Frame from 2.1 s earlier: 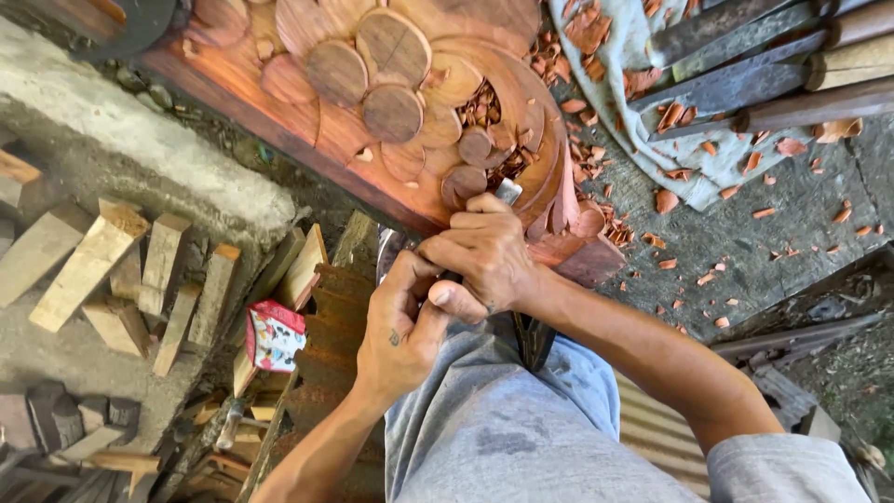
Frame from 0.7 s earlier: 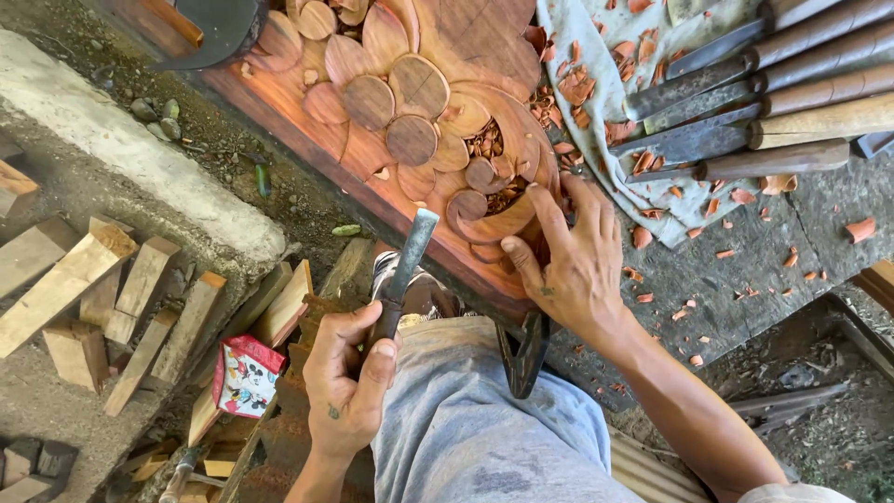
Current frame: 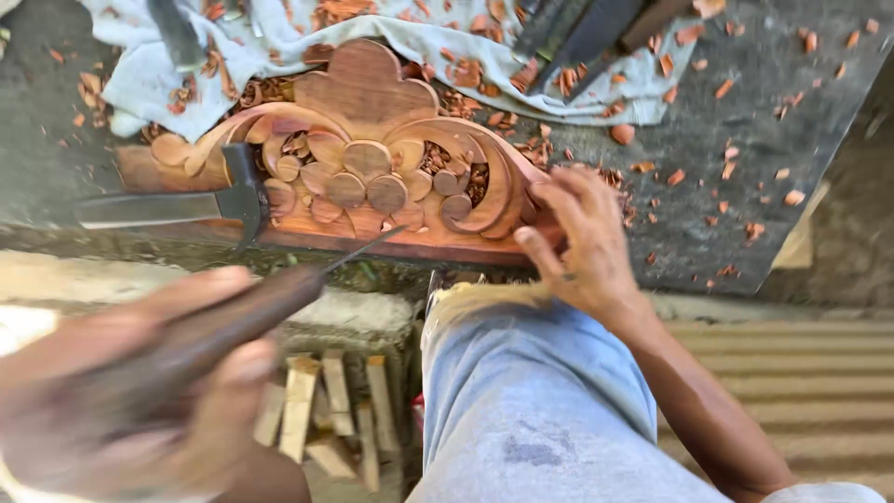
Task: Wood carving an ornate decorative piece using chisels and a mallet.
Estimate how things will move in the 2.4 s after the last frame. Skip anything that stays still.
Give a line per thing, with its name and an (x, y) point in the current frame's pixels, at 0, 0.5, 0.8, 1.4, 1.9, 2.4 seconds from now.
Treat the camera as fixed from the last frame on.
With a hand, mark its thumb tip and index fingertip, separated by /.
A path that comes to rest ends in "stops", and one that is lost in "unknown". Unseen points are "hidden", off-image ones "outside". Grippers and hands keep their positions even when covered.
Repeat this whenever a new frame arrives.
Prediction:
dark wooden-handled chisel: (258, 305) (506, 25) (549, 52) (533, 94) (529, 103) (533, 57)
left hand: (279, 330)/(193, 299) (540, 93)/(534, 12) (584, 91)/(552, 63) (543, 108)/(528, 103) (539, 125)/(524, 115) (548, 96)/(526, 101)
right hand: (523, 233)/(539, 189) (606, 204)/(635, 185) (581, 226)/(590, 221) (536, 223)/(531, 224) (533, 234)/(517, 250) (528, 236)/(512, 248)

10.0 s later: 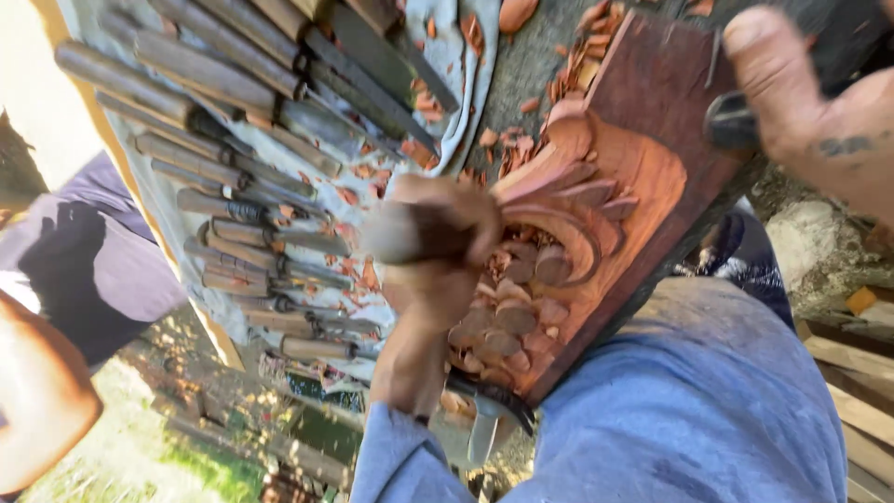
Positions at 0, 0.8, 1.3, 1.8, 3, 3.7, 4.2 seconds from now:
dark wooden-handled chisel: (416, 233) (461, 266) (322, 350) (395, 401) (389, 355) (334, 352) (229, 450)
left hand: (394, 279)/(450, 209) (517, 249)/(522, 229) (345, 393)/(411, 340) outside/(430, 453) (451, 424)/(447, 378) (321, 498)/(357, 443) (219, 473)/(274, 413)

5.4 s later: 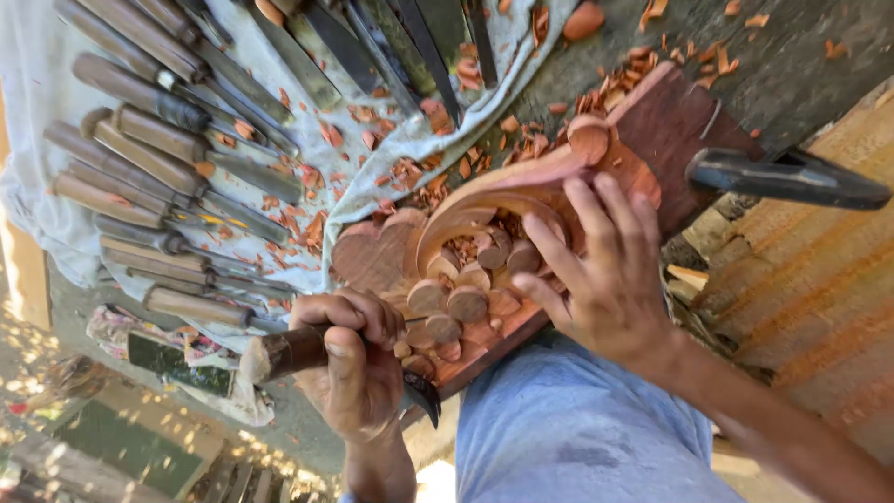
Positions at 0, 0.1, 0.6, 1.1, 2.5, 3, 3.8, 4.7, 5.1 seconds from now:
dark wooden-handled chisel: (314, 347) (317, 344) (314, 356) (306, 359) (823, 130) (660, 195) (467, 407) (473, 356) (472, 348)
left hand: (336, 340)/(350, 318) (339, 341)/(350, 316) (341, 349)/(352, 329) (297, 401)/(325, 321) (516, 319)/(439, 285) (482, 346)/(433, 304) (432, 456)/(460, 348) (486, 397)/(469, 328) (480, 385)/(474, 321)
right hand: (517, 276)/(533, 211) (509, 269)/(512, 204) (510, 264)/(498, 203) (529, 279)/(532, 221) (856, 184)/(779, 156) (673, 268)/(650, 214) (457, 430)/(477, 420) (466, 371)/(488, 381) (465, 366)/(491, 375)

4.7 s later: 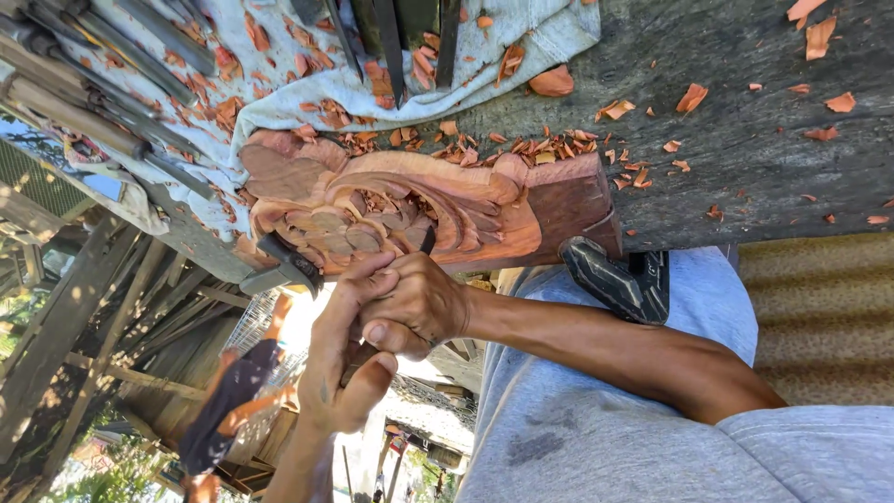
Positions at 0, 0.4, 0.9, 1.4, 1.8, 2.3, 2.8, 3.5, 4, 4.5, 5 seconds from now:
dark wooden-handled chisel: (384, 310) (385, 304) (380, 322) (380, 318) (406, 452) (645, 482) outside (629, 497) (544, 461) (439, 470) (450, 475)
left hand: (383, 364)/(389, 281) (382, 358)/(396, 275) (359, 389)/(391, 301) (382, 365)/(399, 285) (405, 318)/(406, 291) (414, 331)/(381, 299) (448, 315)/(368, 263) (347, 309)/(290, 267) (384, 332)/(351, 295) (390, 322)/(357, 288) (281, 319)/(274, 317)
right hand: (371, 327)/(391, 329) (372, 321)/(396, 324) (356, 346)/(381, 345) (369, 322)/(376, 325) outside/(408, 458) (586, 483)/(673, 438) outside/(639, 451) (583, 500)/(646, 458) (501, 465)/(562, 413) (407, 463)/(426, 390) (415, 487)/(459, 403)

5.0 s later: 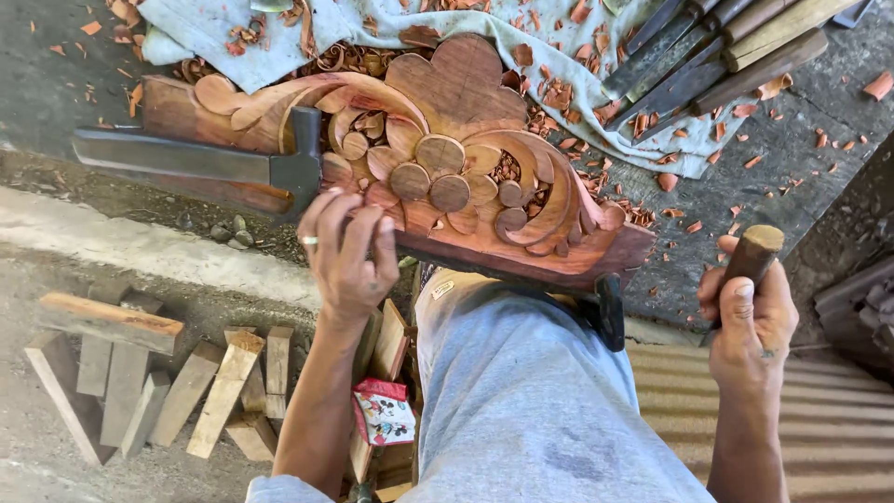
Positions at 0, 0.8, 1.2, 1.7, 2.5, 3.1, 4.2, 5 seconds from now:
dark wooden-handled chisel: (740, 279) (521, 313) (560, 281) (556, 278) (560, 283) (560, 283) (577, 285) (579, 304)
black claw hammer: (244, 166) (300, 226) (335, 257) (397, 272) (392, 316) (464, 274) (488, 327) (500, 306)
left hand: (383, 219)/(375, 212) (321, 279)/(303, 248) (399, 286)/(392, 275) (464, 309)/(456, 302) (484, 310)/(469, 307) (531, 293)/(523, 284) (543, 328)/(539, 320) (542, 318)/(540, 310)
right hand: (741, 277)/(727, 246) (498, 365)/(514, 324) (536, 331)/(545, 291) (537, 320)/(545, 286) (546, 322)/(551, 290) (548, 328)/(554, 301) (573, 332)/(569, 300) (583, 352)/(574, 316)

